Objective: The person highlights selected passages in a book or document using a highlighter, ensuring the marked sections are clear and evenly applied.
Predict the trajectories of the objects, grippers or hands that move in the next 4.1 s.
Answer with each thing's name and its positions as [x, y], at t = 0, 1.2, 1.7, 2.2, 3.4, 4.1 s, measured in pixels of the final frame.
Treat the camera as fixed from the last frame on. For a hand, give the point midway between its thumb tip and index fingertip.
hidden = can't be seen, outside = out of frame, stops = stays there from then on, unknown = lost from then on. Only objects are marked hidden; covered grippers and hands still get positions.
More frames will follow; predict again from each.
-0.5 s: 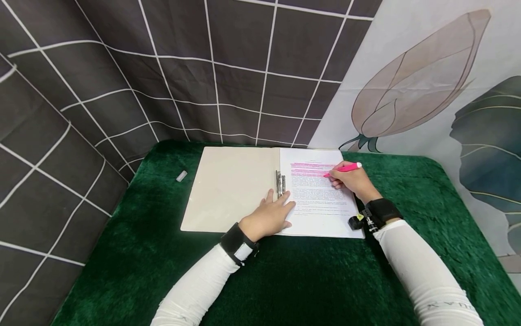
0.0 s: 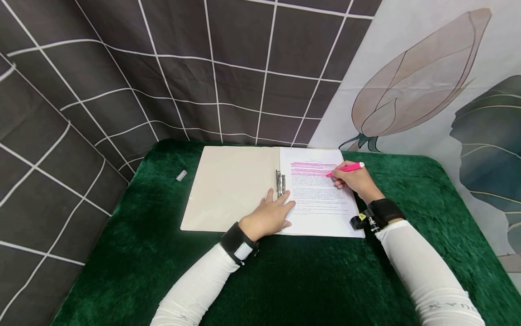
pink highlighter: [346, 169] [352, 170] [353, 170] [355, 170] [359, 171] [363, 171]
right hand: [338, 172] [343, 172] [344, 172] [346, 172] [350, 172] [352, 170]

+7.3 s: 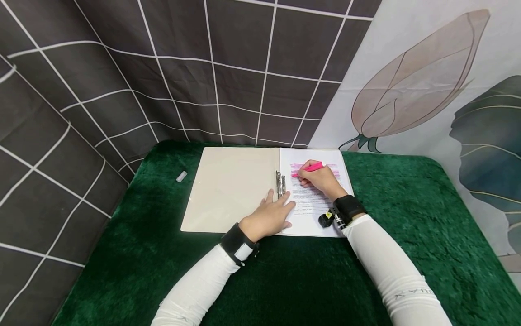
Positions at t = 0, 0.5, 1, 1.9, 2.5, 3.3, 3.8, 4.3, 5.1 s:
pink highlighter: [309, 169] [310, 169] [311, 169] [314, 170] [316, 169] [320, 170] [321, 170] stops
right hand: [303, 173] [305, 173] [306, 173] [309, 173] [310, 173] [314, 173] [315, 173] [317, 173] [319, 173]

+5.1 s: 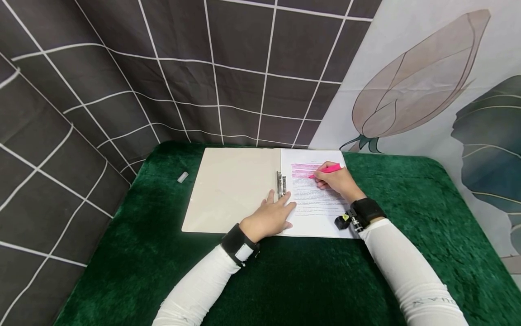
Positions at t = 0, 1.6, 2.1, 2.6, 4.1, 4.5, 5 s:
pink highlighter: [326, 170] [335, 170] [337, 171] [339, 171] [344, 171] [346, 171] [349, 172]
right hand: [320, 174] [327, 174] [329, 174] [331, 175] [337, 175] stops

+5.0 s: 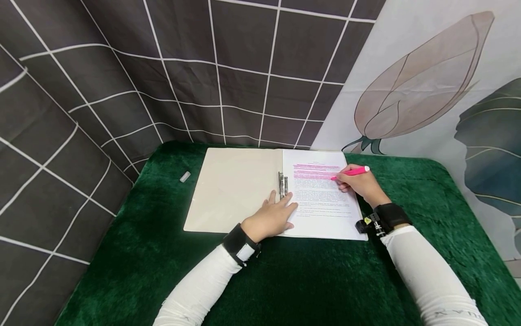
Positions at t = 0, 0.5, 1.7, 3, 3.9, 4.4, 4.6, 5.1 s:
pink highlighter: [351, 173] [353, 173] [358, 174] [363, 174] [364, 175] [373, 175] [376, 176] [395, 189]
right hand: [342, 175] [344, 176] [350, 177] [354, 176] [355, 176] [361, 173] [366, 174] [389, 183]

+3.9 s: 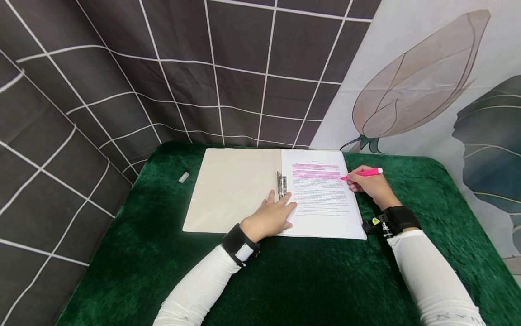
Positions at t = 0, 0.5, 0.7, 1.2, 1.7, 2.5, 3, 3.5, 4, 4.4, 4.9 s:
pink highlighter: [362, 174] [371, 174] [375, 175] [394, 188] [398, 194] stops
right hand: [353, 175] [360, 172] [364, 173] [387, 182] [395, 187] stops

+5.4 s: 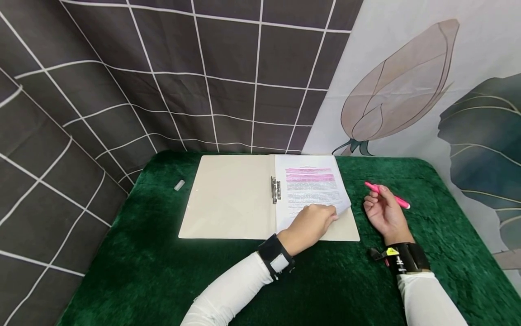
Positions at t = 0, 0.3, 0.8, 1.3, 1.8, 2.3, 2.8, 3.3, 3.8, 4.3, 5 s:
printed page with a wide pink highlighted block: [311, 189] [311, 188] [312, 183] [300, 188] [286, 186] [267, 182] [257, 185] [253, 191] [254, 194] [256, 193] [254, 186]
left hand: [342, 220] [339, 215] [319, 203] [297, 206] [276, 205] [253, 208] [237, 207] [232, 209] [233, 218] [237, 222] [291, 200]

